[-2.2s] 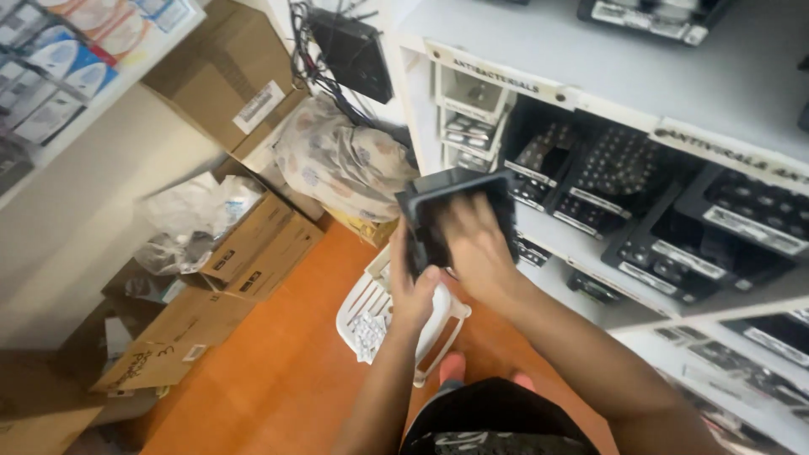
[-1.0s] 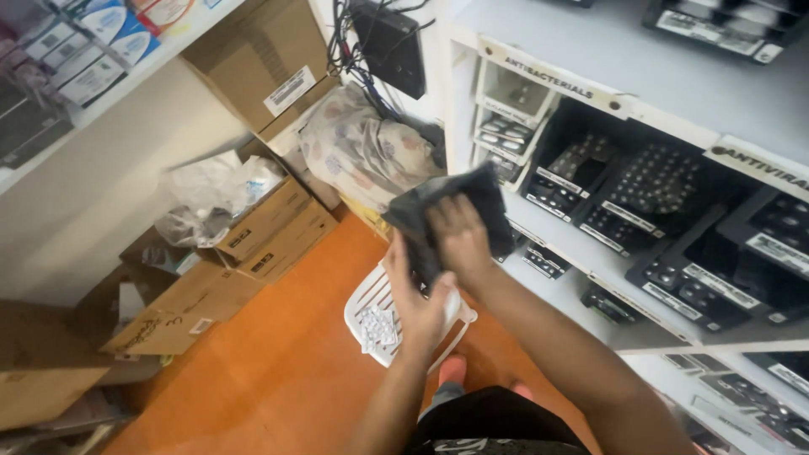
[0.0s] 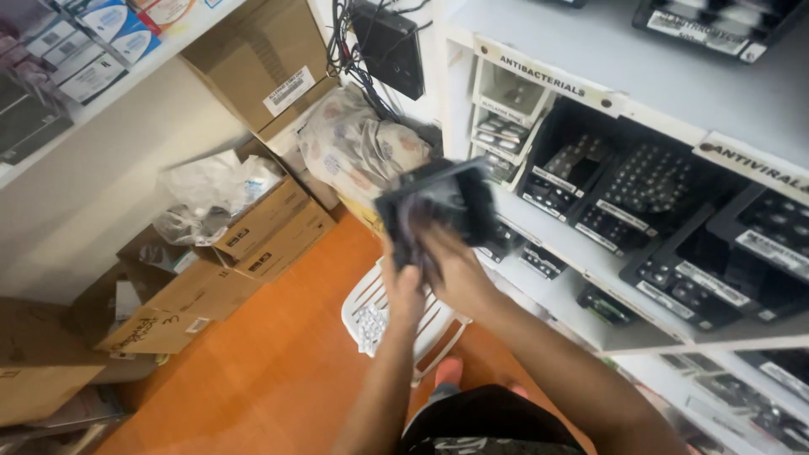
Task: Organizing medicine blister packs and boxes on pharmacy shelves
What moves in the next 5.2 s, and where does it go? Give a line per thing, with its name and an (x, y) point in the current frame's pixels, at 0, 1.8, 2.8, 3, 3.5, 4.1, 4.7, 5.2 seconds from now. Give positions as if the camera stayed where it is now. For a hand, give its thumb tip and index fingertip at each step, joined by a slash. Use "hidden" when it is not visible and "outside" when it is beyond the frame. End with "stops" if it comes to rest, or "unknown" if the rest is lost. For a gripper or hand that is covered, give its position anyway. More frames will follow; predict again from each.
black plastic storage bin: (436, 212) (413, 214) (422, 281) (437, 279) (429, 302) (431, 266) (422, 270) (423, 276)
pale purple cleaning cloth: (427, 221) (462, 171) (484, 186) (467, 201) (457, 238) (455, 255) (471, 229) (483, 259)
left hand: (412, 262)/(392, 222) (417, 266)/(362, 219) (394, 282)/(420, 255) (409, 276)/(427, 252) (424, 272)/(425, 254) (413, 261)/(414, 250) (409, 268)/(412, 255) (391, 276)/(394, 263)
right hand: (419, 259)/(404, 226) (465, 228)/(458, 190) (495, 193)/(484, 186) (484, 195)/(469, 199) (464, 248)/(430, 234) (470, 291)/(454, 266) (478, 256)/(465, 222) (494, 275)/(498, 256)

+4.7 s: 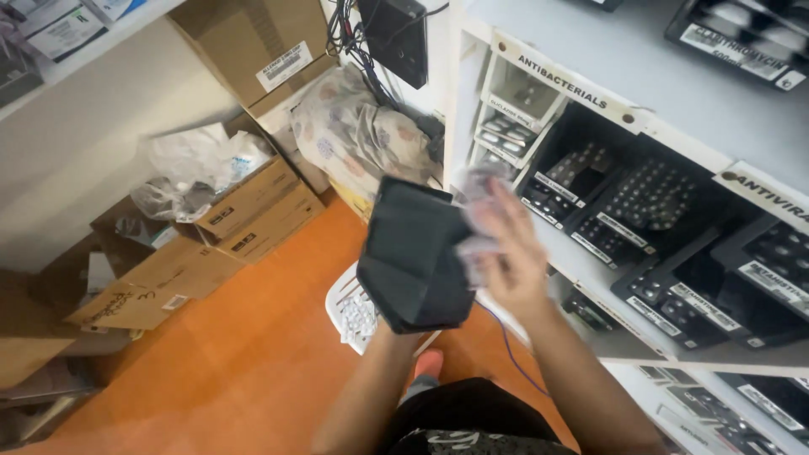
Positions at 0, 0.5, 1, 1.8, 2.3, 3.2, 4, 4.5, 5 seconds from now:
black plastic storage bin: (417, 257) (417, 262) (416, 292) (407, 274) (466, 261) (544, 229) (542, 233) (527, 219) (531, 234)
pale purple cleaning cloth: (478, 221) (481, 251) (474, 281) (467, 234) (550, 218) (520, 225) (529, 229) (550, 261) (578, 303)
left hand: (404, 253)/(408, 240) (384, 259)/(388, 246) (381, 264)/(382, 249) (388, 247)/(385, 227) (425, 241)/(419, 227) (503, 236)/(497, 235) (501, 236)/(487, 227) (493, 226)/(478, 216) (503, 215)/(486, 206)
right hand: (483, 251)/(472, 213) (491, 268)/(497, 249) (497, 322)/(477, 291) (477, 265)/(461, 264) (562, 234)/(553, 241) (515, 263)/(519, 235) (533, 230)/(540, 221) (501, 255)/(500, 249) (561, 315)/(572, 264)

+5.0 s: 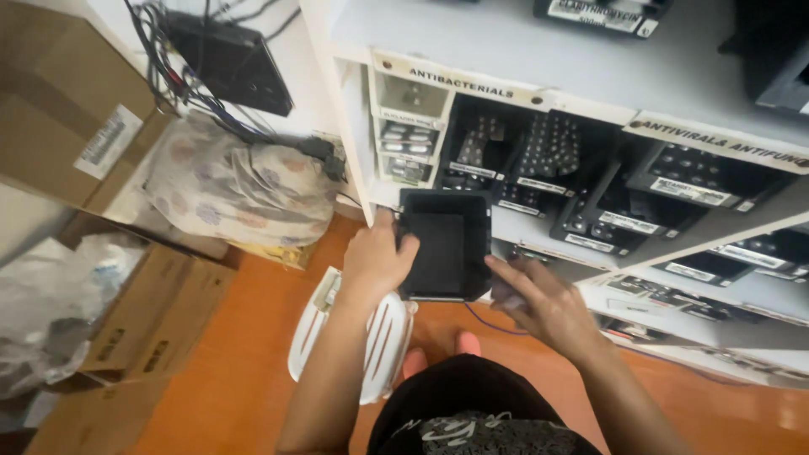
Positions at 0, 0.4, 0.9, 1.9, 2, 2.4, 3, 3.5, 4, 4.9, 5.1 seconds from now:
black plastic storage bin: (444, 244) (522, 213) (532, 133) (515, 120) (525, 120) (527, 117) (487, 125) (500, 134) (503, 148) (505, 146) (498, 140)
pale purple cleaning cloth: (508, 293) (562, 273) (569, 163) (566, 154) (564, 155) (570, 147) (539, 162) (512, 174) (505, 179) (512, 184) (520, 214)
left hand: (411, 236)/(393, 231) (458, 191)/(447, 206) (472, 176)/(467, 156) (487, 161)/(483, 143) (474, 163)/(469, 145) (446, 130)/(444, 113) (468, 136)/(463, 113) (509, 137)/(480, 117) (503, 141)/(482, 139) (505, 161)/(490, 132) (500, 159)/(495, 133)
right hand: (499, 310)/(489, 261) (541, 267)/(551, 249) (580, 121)/(594, 122) (563, 108)/(584, 94) (561, 110)/(579, 92) (562, 105)/(589, 107) (548, 137)/(542, 167) (500, 173)/(516, 158) (514, 131)/(518, 133) (535, 152)/(535, 155) (535, 182)/(532, 160)

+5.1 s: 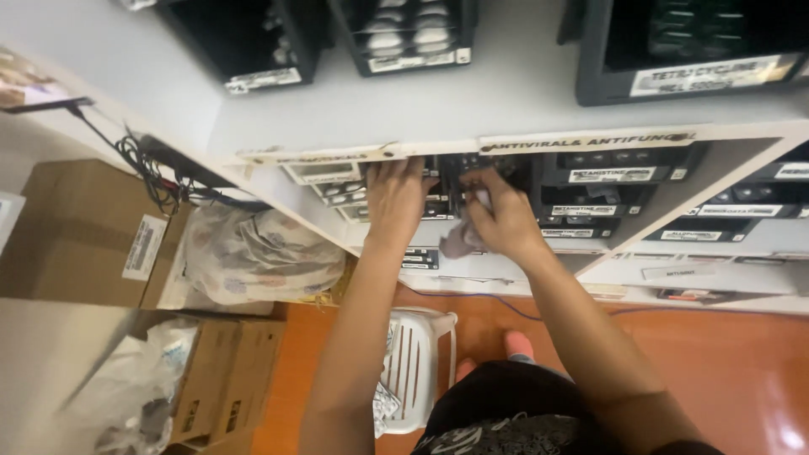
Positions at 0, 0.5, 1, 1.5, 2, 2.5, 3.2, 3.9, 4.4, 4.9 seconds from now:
black plastic storage bin: (427, 167) (429, 156) (432, 146) (399, 176) (446, 132) (419, 152) (423, 151) (460, 127) (409, 162) (419, 161)
pale purple cleaning cloth: (464, 234) (461, 264) (462, 270) (456, 252) (491, 178) (480, 189) (488, 182) (502, 161) (473, 188) (471, 194)
left hand: (435, 183)/(422, 161) (425, 168)/(422, 159) (421, 165)/(422, 138) (356, 239)/(345, 221) (390, 216)/(381, 194) (393, 186)/(412, 176) (390, 189)/(400, 186) unknown
right hand: (469, 201)/(461, 180) (462, 234)/(452, 215) (460, 241)/(450, 223) (453, 218)/(460, 190) (479, 129)/(522, 109) (465, 144)/(469, 100) (474, 143)/(484, 109) (489, 110)/(506, 116) (460, 145)/(479, 107) (457, 146)/(482, 135)

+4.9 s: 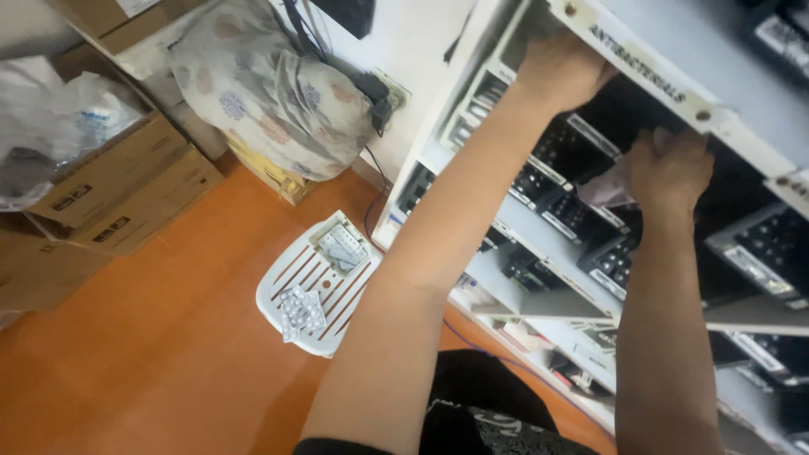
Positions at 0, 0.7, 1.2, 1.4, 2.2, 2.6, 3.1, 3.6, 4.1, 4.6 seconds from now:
black plastic storage bin: (613, 119) (640, 123) (617, 125) (608, 125) (550, 139) stops
pale purple cleaning cloth: (609, 186) (630, 196) (602, 235) (565, 228) (483, 279) (418, 307) (374, 347) (333, 349) (339, 355) (323, 349)
left hand: (626, 69)/(615, 50) (634, 72)/(648, 61) (648, 65)/(633, 56) (649, 66)/(637, 48) (562, 90)/(548, 55) (407, 296)/(392, 283) (292, 359)/(293, 358) (276, 337)/(237, 342) (275, 334)/(254, 334) (249, 350)/(238, 346)
right hand: (645, 132)/(671, 140) (670, 149)/(732, 129) (629, 185)/(679, 158) (582, 190)/(621, 162) (502, 247)/(493, 237) (420, 280)/(413, 273) (361, 340)/(363, 333) (314, 358)/(320, 349) (329, 365)/(327, 350) (317, 362)/(313, 345)

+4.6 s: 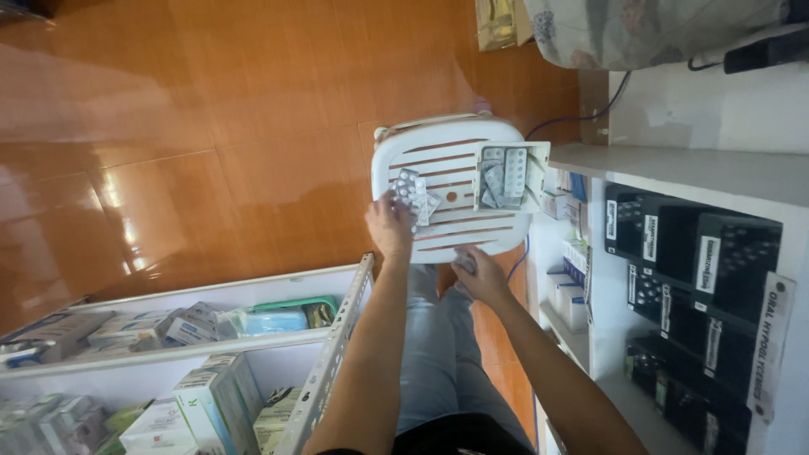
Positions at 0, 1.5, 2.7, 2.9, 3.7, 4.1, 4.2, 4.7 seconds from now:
pale purple cleaning cloth: (464, 262) (465, 254) (563, 367) (677, 336) (715, 363) (768, 370) (753, 348) outside
silver pill blister pack: (404, 200) (404, 217) (543, 243) (555, 258) (556, 250) (606, 253) (644, 274) outside
left hand: (400, 205)/(395, 193) (399, 234)/(395, 228) (521, 237)/(549, 203) (542, 237)/(570, 214) (582, 253)/(576, 210) (598, 245)/(600, 212) (636, 264)/(646, 225) outside
right hand: (451, 269)/(456, 247) (460, 240)/(469, 230) (554, 370)/(542, 361) (646, 341)/(658, 337) (678, 368)/(707, 342) (738, 363)/outside (711, 341)/(774, 317) outside

